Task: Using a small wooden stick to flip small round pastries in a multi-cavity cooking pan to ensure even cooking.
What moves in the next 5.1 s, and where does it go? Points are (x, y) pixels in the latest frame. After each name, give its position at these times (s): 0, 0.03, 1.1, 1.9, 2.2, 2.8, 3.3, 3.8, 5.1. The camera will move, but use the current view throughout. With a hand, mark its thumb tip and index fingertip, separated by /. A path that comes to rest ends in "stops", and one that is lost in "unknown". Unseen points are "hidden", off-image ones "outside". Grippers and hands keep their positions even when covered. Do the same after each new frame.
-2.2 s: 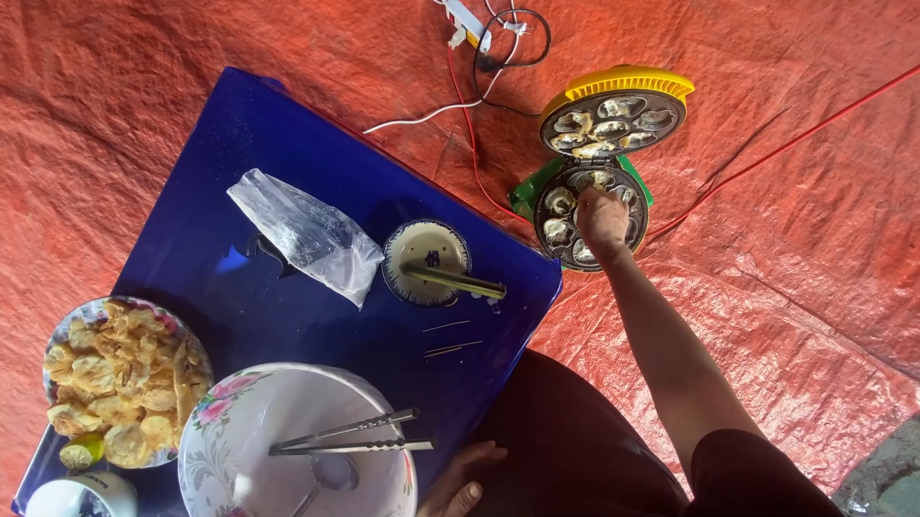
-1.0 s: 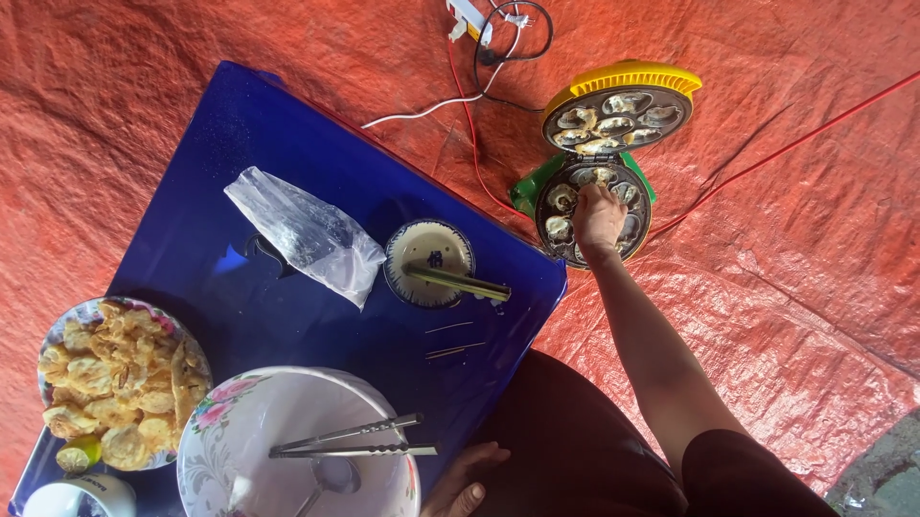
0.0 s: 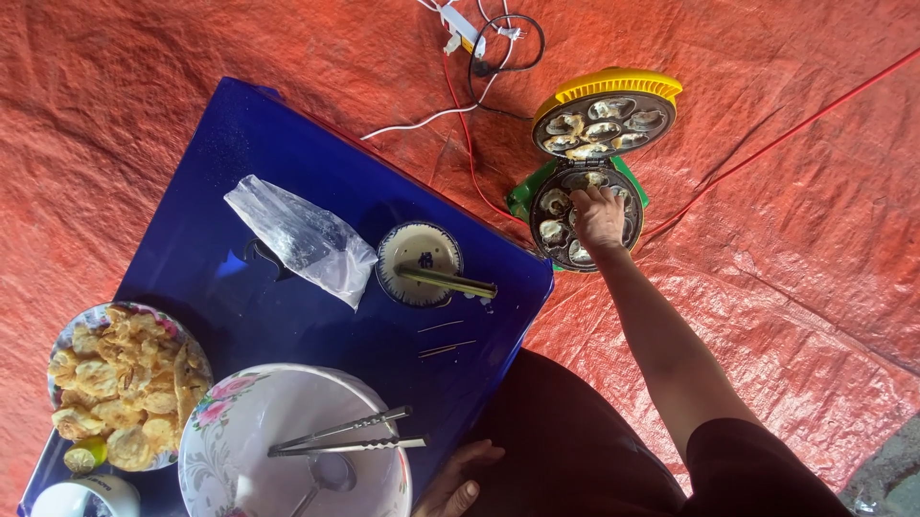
right hand: (584, 197)/(573, 200) (585, 198)/(573, 199) (589, 201)/(579, 194) (577, 192)/(565, 192) (581, 182)/(577, 193) (579, 188)/(572, 196) (582, 194)/(571, 197) (582, 181)/(562, 183) (565, 180)/(568, 196)

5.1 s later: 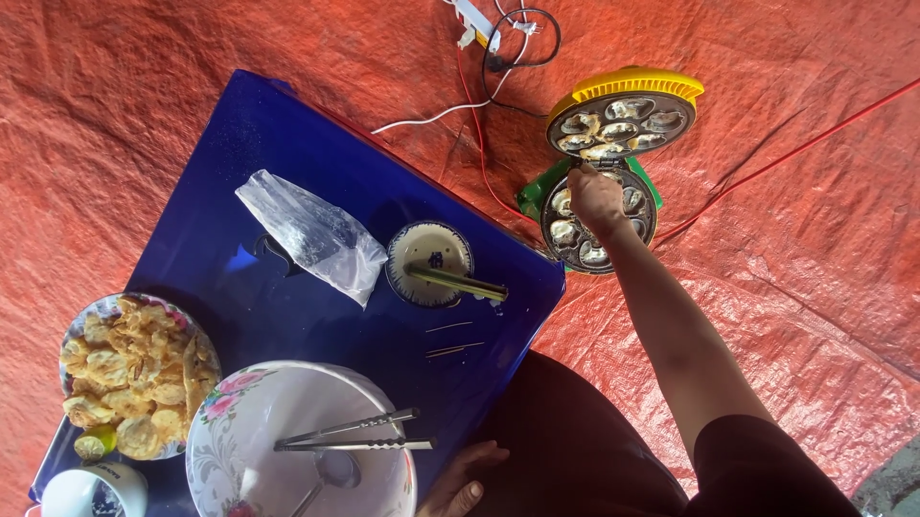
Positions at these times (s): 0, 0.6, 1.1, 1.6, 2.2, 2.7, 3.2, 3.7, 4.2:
right hand: (574, 179)/(577, 196) (578, 185)/(567, 191) (587, 186)/(575, 197) (583, 183)/(573, 196) (579, 183)/(568, 187) (582, 182)/(572, 193) (563, 184)/(561, 186) (567, 185)/(558, 186) (560, 186)/(562, 192)

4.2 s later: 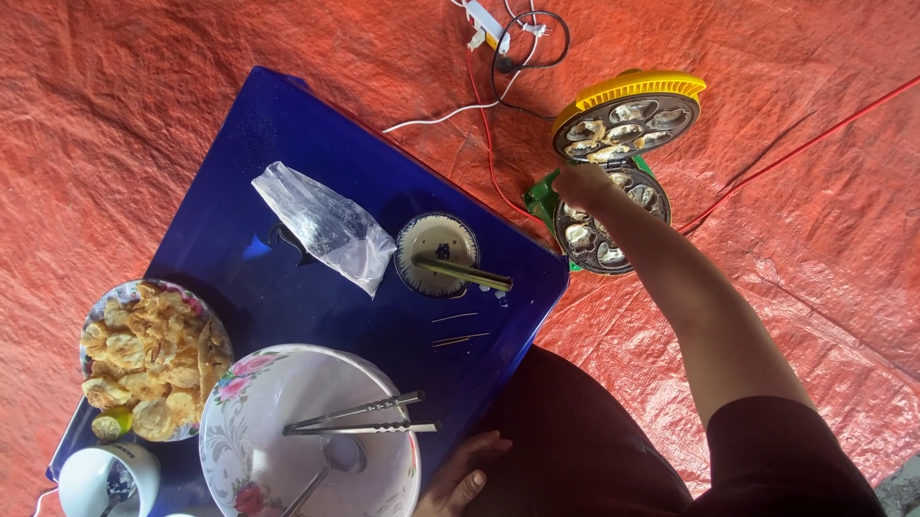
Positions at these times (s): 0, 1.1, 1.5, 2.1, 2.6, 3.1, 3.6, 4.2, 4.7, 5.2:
right hand: (569, 188)/(571, 195) (613, 210)/(609, 222) (609, 209)/(602, 220) (610, 213)/(602, 220) (610, 212)/(600, 214) (603, 216)/(593, 214) (605, 202)/(600, 212) (608, 209)/(599, 211) (602, 208)/(598, 211) (606, 193)/(601, 209)

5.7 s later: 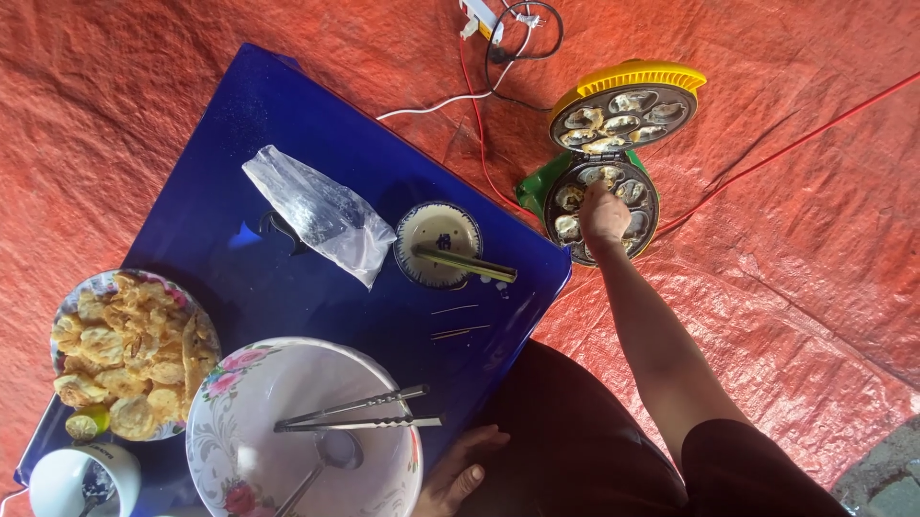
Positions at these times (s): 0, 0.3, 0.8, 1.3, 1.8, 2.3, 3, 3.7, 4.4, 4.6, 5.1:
right hand: (599, 185)/(590, 203) (591, 193)/(585, 199) (596, 186)/(594, 203) (598, 182)/(592, 209) (595, 204)/(585, 208) (588, 188)/(582, 200) (591, 202)/(585, 209) (580, 201)/(575, 214) (577, 203)/(575, 212) (583, 217)/(574, 215) (579, 201)/(570, 207)

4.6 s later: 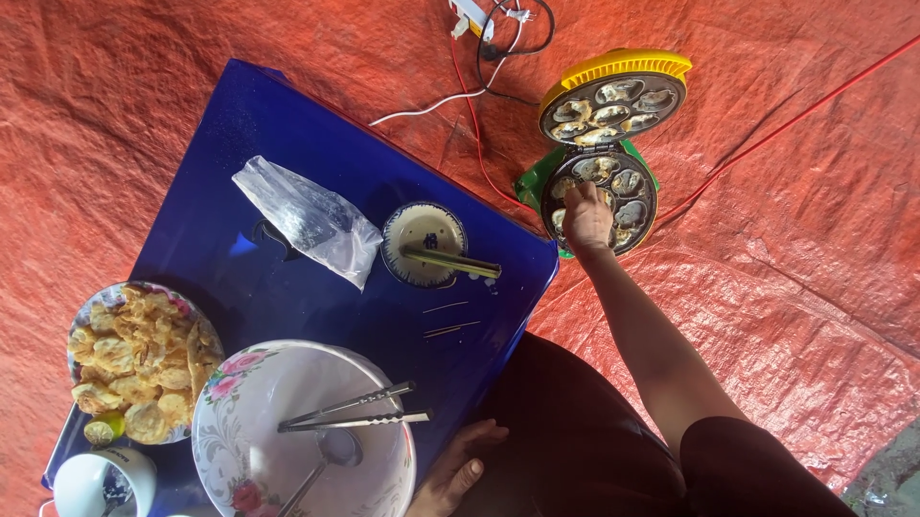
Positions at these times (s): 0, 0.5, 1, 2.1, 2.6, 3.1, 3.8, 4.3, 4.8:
right hand: (581, 207)/(571, 206) (576, 192)/(568, 198) (579, 196)/(571, 202) (559, 188)/(558, 190) (554, 186)/(557, 182) (547, 185)/(554, 181) (584, 193)/(578, 195) (582, 193)/(576, 197) (574, 197)/(568, 196)

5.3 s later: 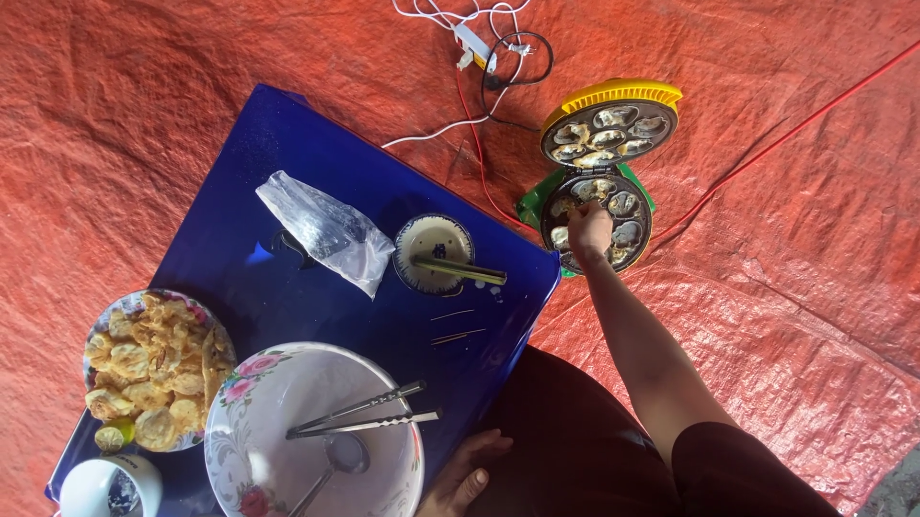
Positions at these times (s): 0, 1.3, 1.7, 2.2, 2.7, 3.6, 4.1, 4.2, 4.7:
right hand: (579, 215)/(573, 215) (589, 214)/(582, 213) (585, 213)/(579, 212) (590, 204)/(585, 207) (591, 199)/(578, 236) (589, 216)/(585, 215) (596, 208)/(586, 210) (585, 213)/(578, 210) (584, 214)/(583, 212)

